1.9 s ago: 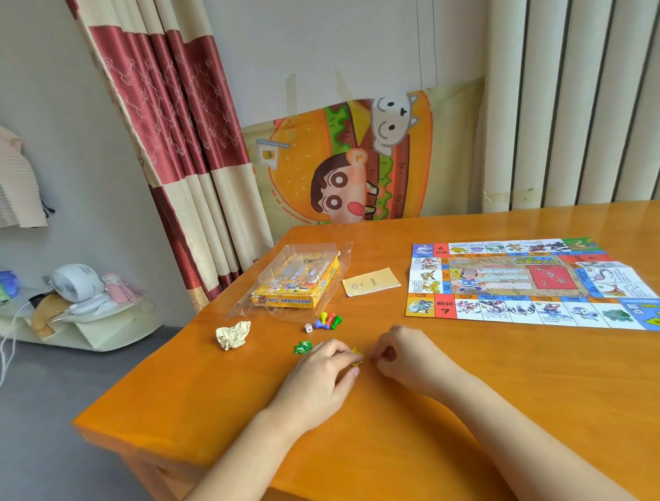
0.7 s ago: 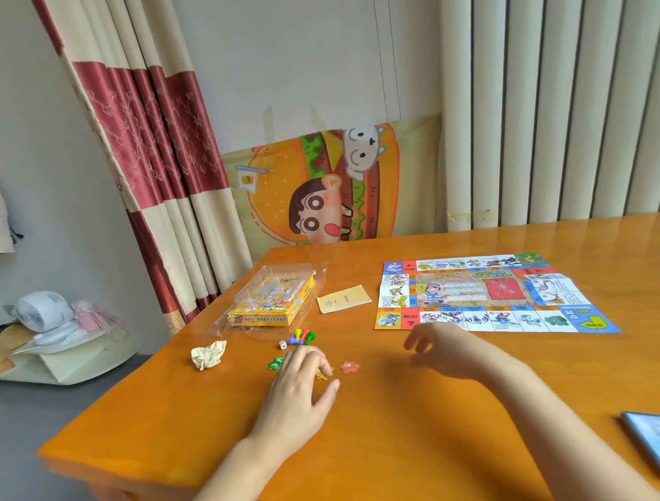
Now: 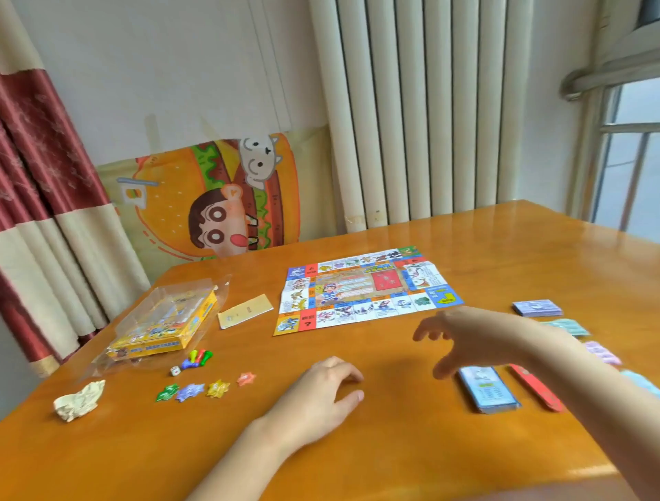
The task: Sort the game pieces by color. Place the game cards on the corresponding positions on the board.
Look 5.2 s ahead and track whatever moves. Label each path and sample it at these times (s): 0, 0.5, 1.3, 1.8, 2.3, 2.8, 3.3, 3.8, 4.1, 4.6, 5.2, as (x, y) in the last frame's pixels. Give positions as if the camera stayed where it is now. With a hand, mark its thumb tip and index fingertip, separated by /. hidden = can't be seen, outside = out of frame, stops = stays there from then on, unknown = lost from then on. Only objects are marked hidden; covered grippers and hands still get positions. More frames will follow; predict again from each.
yellow instruction booklet: (245, 311) (245, 311) (245, 311) (257, 304) (250, 317) (259, 335) (259, 334) (258, 334) (208, 288) (189, 302) (189, 302)
deck of character cards: (487, 388) (504, 400) (471, 377) (361, 312) (335, 281) (323, 286) (313, 291) (313, 285) (288, 283) (294, 275) (318, 293)
left hand: (365, 385)/(368, 370) (379, 381)/(378, 357) (349, 367)/(363, 338) (258, 311)/(250, 299) (267, 314)/(241, 307) (250, 300)/(232, 306) (267, 337)/(246, 318) (264, 338)/(254, 329) (206, 290)/(210, 279) (185, 292)/(182, 275) (327, 286)/(335, 285)
right hand: (428, 377)/(407, 344) (501, 426)/(461, 361) (453, 403)/(446, 373) (341, 334)/(342, 297) (315, 294)/(317, 267) (305, 300)/(309, 273) (293, 308)/(297, 277) (294, 301)/(296, 270) (270, 299)/(273, 268) (275, 291)/(284, 263) (305, 315)/(300, 276)

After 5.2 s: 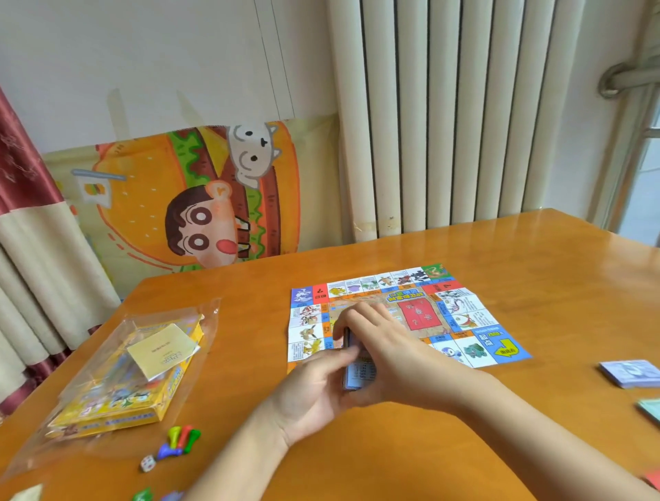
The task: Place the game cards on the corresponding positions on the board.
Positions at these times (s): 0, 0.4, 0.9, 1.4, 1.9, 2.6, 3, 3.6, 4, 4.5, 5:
deck of character cards: (357, 364) (368, 355) (360, 373) (339, 343) (269, 290) (282, 308) (282, 309) (279, 306) (283, 276) (309, 279) (314, 264)
blue card with pale character: hidden hidden (387, 383) (372, 348) (325, 278) (296, 275) (299, 280) (302, 276) (302, 276) hidden hidden
yellow card with yellow character: hidden hidden hidden hidden hidden hidden hidden hidden hidden (332, 277) (357, 251)
left hand: (372, 358)/(383, 355) (378, 350)/(385, 340) (391, 381)/(390, 361) (348, 341)/(356, 333) (270, 289)/(277, 284) (282, 308)/(289, 303) (283, 309)/(289, 306) (280, 305)/(286, 301) (287, 277)/(286, 270) (324, 277)/(324, 276) (316, 267)/(316, 262)
right hand: (339, 399)/(330, 338) (404, 332)/(393, 341) (383, 375)/(398, 379) (373, 344)/(373, 321) (331, 274)/(328, 266) (296, 281)/(314, 276) (303, 282)/(316, 280) (299, 265)/(310, 266) (313, 240)/(316, 241) (339, 278)/(320, 261) (359, 249)/(356, 251)

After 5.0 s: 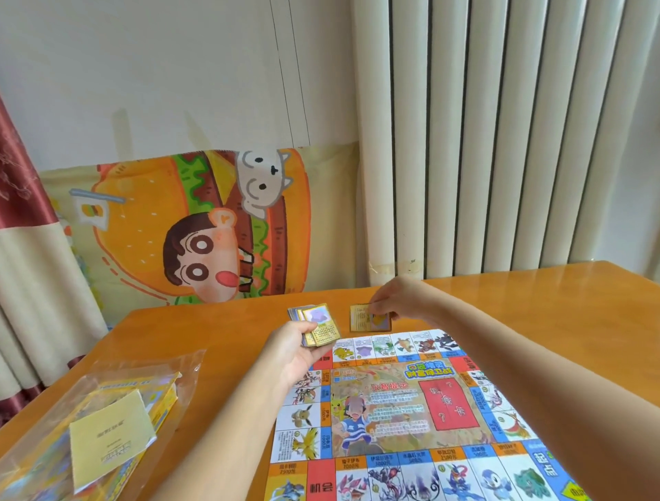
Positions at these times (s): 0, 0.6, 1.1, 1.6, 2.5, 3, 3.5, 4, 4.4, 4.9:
deck of character cards: (316, 324) (307, 327) (297, 330) (299, 333) (316, 320) (318, 329) (316, 338) (317, 335) (318, 334) (331, 330)
yellow card with yellow character: (369, 318) (345, 315) (340, 330) stops
yellow card with purple character: hidden hidden hidden hidden (355, 315) (368, 296) (369, 323) (360, 327) stops
left hand: (317, 330)/(318, 321) (308, 330)/(308, 322) (300, 334)/(299, 326) (303, 339)/(303, 331) (325, 316)/(331, 313) (315, 324)/(330, 322) (315, 330)/(330, 331) (315, 328)/(329, 329) (316, 328)/(331, 329) (336, 330)/(338, 325)
right hand: (371, 309)/(368, 311) (350, 320)/(347, 304) (342, 330)/(344, 316) (342, 311)/(342, 307) (356, 307)/(345, 306) (371, 299)/(373, 299) (369, 328)/(375, 306) (359, 333)/(360, 315) (358, 333)/(362, 315) (349, 306)/(349, 310)

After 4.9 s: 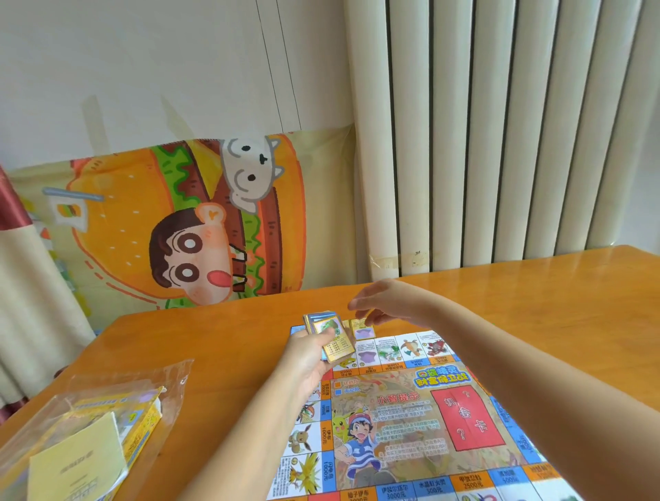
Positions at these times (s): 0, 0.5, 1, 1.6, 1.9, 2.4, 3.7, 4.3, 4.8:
deck of character cards: (330, 335) (351, 357) (374, 385) (373, 388) (382, 397) outside outside outside outside
yellow card with green character: hidden (384, 372) (422, 392) (476, 377) (505, 400) outside outside outside outside
left hand: (336, 335)/(339, 329) (393, 352)/(363, 350) (400, 409)/(394, 391) (371, 363)/(393, 374) (373, 380)/(404, 385) outside outside outside outside
right hand: (349, 307)/(350, 311) (383, 348)/(373, 339) (439, 390)/(397, 362) (485, 375)/(461, 352) (516, 398)/(484, 376) outside outside outside (657, 429)/outside

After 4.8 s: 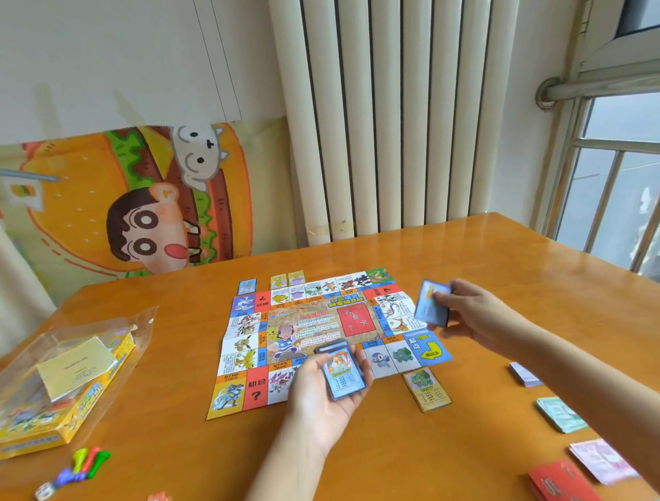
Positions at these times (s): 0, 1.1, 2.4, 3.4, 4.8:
deck of character cards: (341, 371) (361, 335) (368, 351) (355, 317) (321, 270)
blue card with orange fish character: (433, 304) (442, 316) stops
blue card with orange dragon character: hidden hidden hidden (412, 280) (369, 262)
left hand: (336, 353)/(361, 345) (355, 323)/(374, 319) (367, 340)/(373, 332) (354, 308)/(364, 303) (325, 258)/(323, 261)
right hand: (431, 294)/(433, 297) (436, 318)/(436, 305) (399, 340)/(406, 344) (411, 290)/(414, 291) (372, 260)/(376, 259)

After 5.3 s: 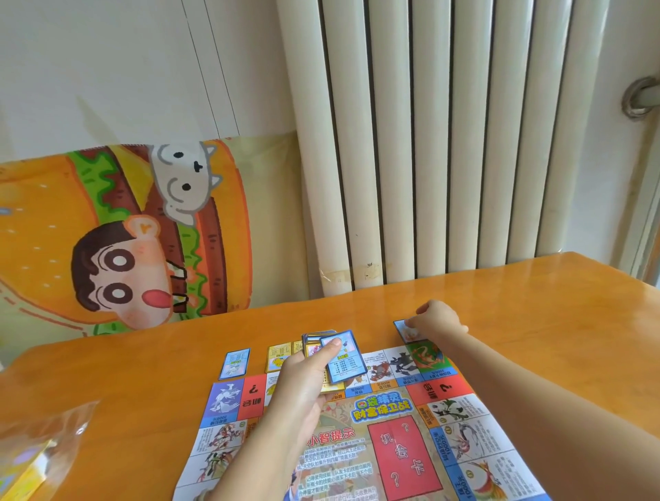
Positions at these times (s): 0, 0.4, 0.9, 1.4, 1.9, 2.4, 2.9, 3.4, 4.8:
deck of character cards: (336, 359) (339, 363) (351, 470) outside outside outside outside outside outside
blue card with penguin character: hidden hidden (395, 428) (448, 458) outside outside outside outside outside
left hand: (342, 343)/(338, 344) (359, 330)/(333, 344) (337, 417)/(366, 450) outside outside outside outside outside outside
right hand: (411, 321)/(418, 320) (368, 295)/(360, 322) (404, 429)/(418, 434) (458, 463)/(468, 468) outside outside outside outside outside

